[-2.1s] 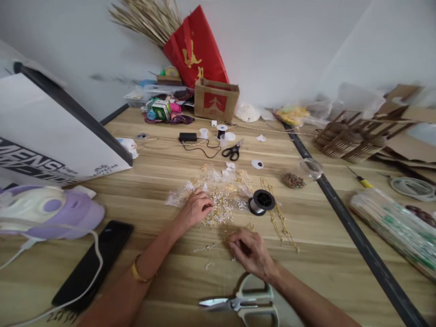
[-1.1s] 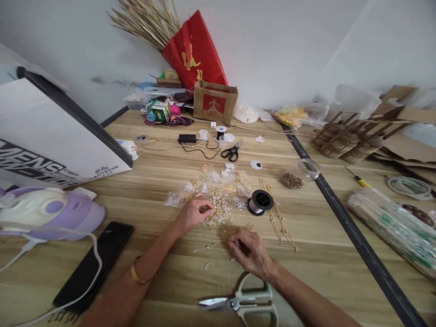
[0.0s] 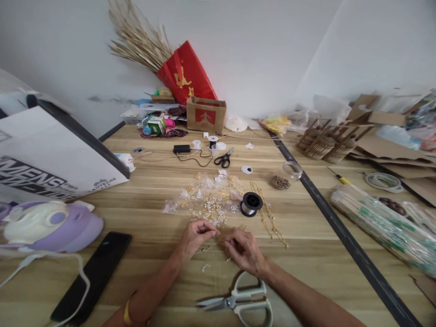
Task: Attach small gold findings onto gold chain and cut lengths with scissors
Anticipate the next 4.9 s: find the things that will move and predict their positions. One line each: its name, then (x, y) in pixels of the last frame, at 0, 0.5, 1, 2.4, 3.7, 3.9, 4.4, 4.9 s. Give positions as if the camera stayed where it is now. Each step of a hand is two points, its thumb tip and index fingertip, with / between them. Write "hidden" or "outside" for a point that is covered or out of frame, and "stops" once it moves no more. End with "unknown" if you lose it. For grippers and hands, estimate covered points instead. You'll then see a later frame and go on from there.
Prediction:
left hand: (220, 234)/(216, 233) (223, 239)/(219, 238) (222, 239)/(219, 239) (221, 240)/(219, 240) (222, 240)/(220, 241) (223, 242)/(222, 238) (223, 241)/(219, 242) (222, 241)/(219, 244)

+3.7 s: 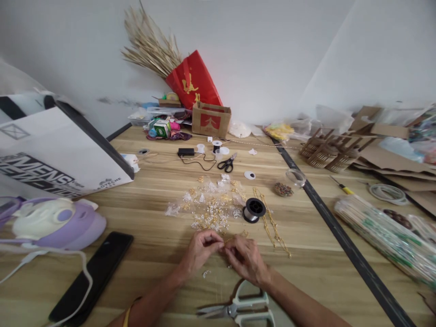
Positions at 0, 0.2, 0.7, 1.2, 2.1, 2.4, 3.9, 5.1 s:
left hand: (225, 245)/(223, 246) (226, 248)/(225, 243) (226, 246)/(222, 247) (225, 246)/(222, 249) (223, 243)/(220, 247) (219, 238)/(217, 243) (224, 244)/(225, 249) (220, 241)/(220, 245)

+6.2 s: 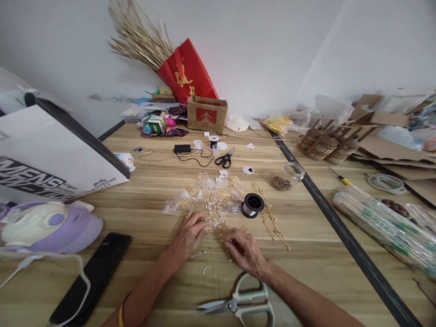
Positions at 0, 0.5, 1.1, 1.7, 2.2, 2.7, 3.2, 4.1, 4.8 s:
small gold finding: hidden hidden hidden hidden hidden (207, 221) (215, 234) (223, 243) (223, 243)
left hand: (204, 226)/(212, 226) (198, 218)/(202, 218) (205, 214)/(205, 219) (206, 216)/(203, 221) (206, 215)/(205, 221) (208, 223)/(207, 224) (217, 235)/(213, 236) (222, 244)/(220, 243) (223, 244)/(224, 242)

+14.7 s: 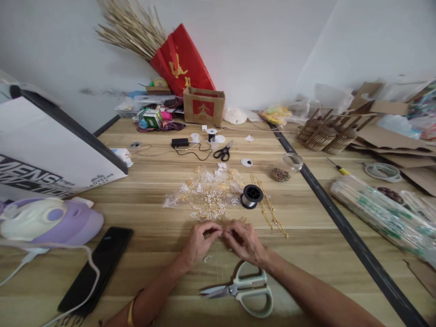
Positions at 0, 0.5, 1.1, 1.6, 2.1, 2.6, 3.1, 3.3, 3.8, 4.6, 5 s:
right hand: (227, 235)/(226, 238) (227, 236)/(227, 239) (227, 235)/(227, 238) (226, 235)/(227, 238) (226, 235)/(227, 238) (226, 234)/(225, 236) (229, 232)/(226, 235) (230, 228)/(228, 233) (233, 223)/(229, 224) (223, 235)/(221, 237) (235, 224)/(236, 227)

